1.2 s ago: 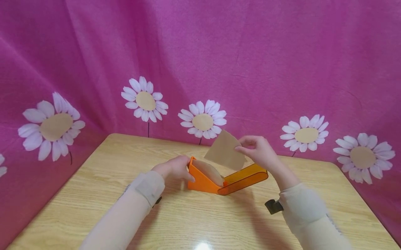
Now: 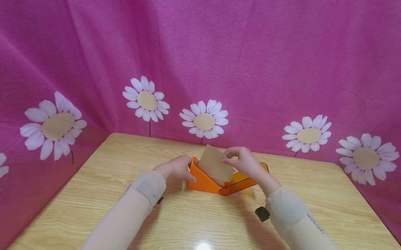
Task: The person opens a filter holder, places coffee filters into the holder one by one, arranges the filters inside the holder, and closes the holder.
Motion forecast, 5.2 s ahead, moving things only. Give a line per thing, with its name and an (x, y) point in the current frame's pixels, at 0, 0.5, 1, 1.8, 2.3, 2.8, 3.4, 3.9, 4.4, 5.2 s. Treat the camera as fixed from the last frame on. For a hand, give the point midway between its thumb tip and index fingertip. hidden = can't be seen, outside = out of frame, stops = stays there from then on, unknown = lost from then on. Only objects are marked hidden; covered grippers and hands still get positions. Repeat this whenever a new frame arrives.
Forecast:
brown paper coffee filter: (215, 165) (212, 169) (209, 172) (208, 172) hidden hidden hidden hidden hidden hidden
left hand: (199, 173) (199, 173) (199, 173) (200, 173) (200, 174) (199, 174) (200, 173) (200, 173) (200, 170) (207, 167)
right hand: (224, 159) (219, 164) (214, 170) (213, 173) (222, 165) (253, 172) (253, 167) (252, 165) (249, 162) (237, 155)

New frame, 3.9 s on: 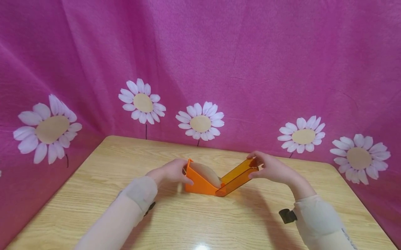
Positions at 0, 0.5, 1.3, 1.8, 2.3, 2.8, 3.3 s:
left hand: (197, 175) (196, 172) (203, 169) stops
right hand: (248, 166) (245, 163) (233, 157) (226, 163) (221, 166) (216, 168) (215, 170)

